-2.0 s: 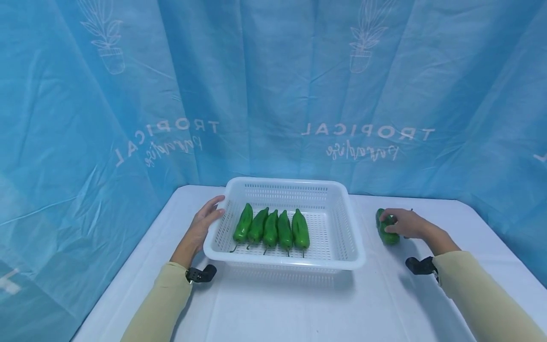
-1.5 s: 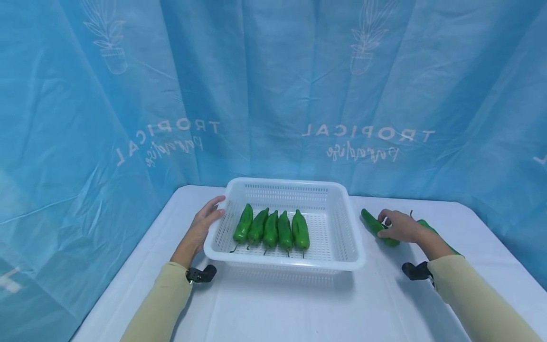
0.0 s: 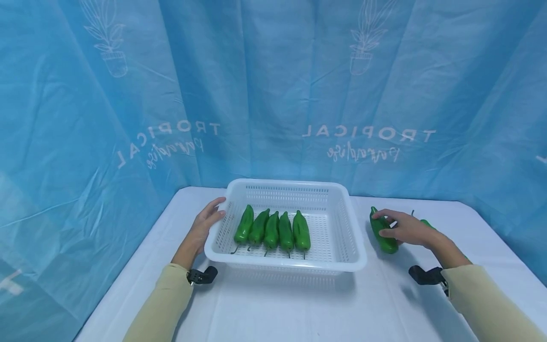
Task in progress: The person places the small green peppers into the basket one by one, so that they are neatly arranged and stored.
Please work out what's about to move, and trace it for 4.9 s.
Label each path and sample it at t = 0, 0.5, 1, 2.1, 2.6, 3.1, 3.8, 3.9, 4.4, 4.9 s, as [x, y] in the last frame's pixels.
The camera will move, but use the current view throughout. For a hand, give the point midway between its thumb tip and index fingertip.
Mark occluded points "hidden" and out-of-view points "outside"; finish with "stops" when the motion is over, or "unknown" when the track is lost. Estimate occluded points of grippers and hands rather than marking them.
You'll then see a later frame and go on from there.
green pepper without a stem: [383, 232] [401, 243] [392, 235] [331, 223] [327, 224] [324, 229] [322, 229] [321, 229] [321, 234] [320, 236]
right hand: [377, 228] [395, 238] [386, 232] [322, 221] [317, 223] [315, 227] [313, 225] [312, 226] [312, 229] [311, 231]

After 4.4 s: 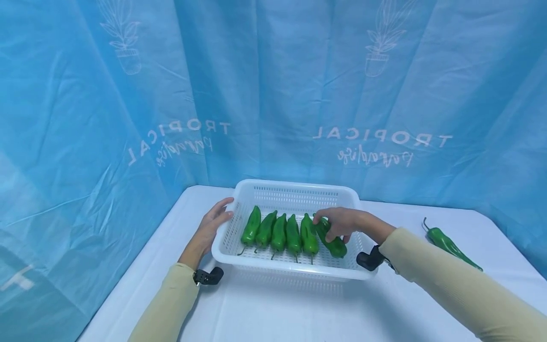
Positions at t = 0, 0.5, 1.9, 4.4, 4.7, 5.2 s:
green pepper with a thin stem: [448, 245] [448, 245] [448, 245] [443, 254] [442, 255] [440, 258]
right hand: [321, 233] [320, 235] [322, 217] [448, 246] unknown

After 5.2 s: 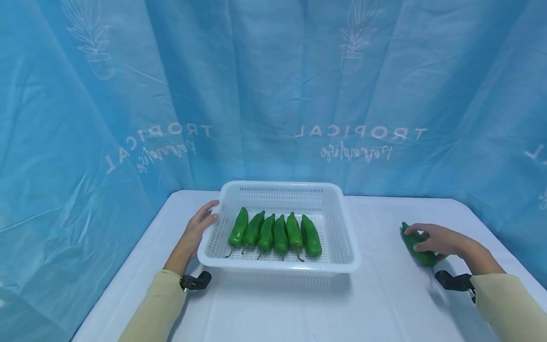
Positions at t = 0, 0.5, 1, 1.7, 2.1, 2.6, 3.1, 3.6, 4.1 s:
green pepper with a thin stem: [419, 246] [401, 223] [366, 202] [323, 216] [322, 224] [326, 233] stops
right hand: [412, 242] [396, 223] [361, 205] [316, 218] [315, 223] [317, 230] [318, 232] [318, 233] [320, 224]

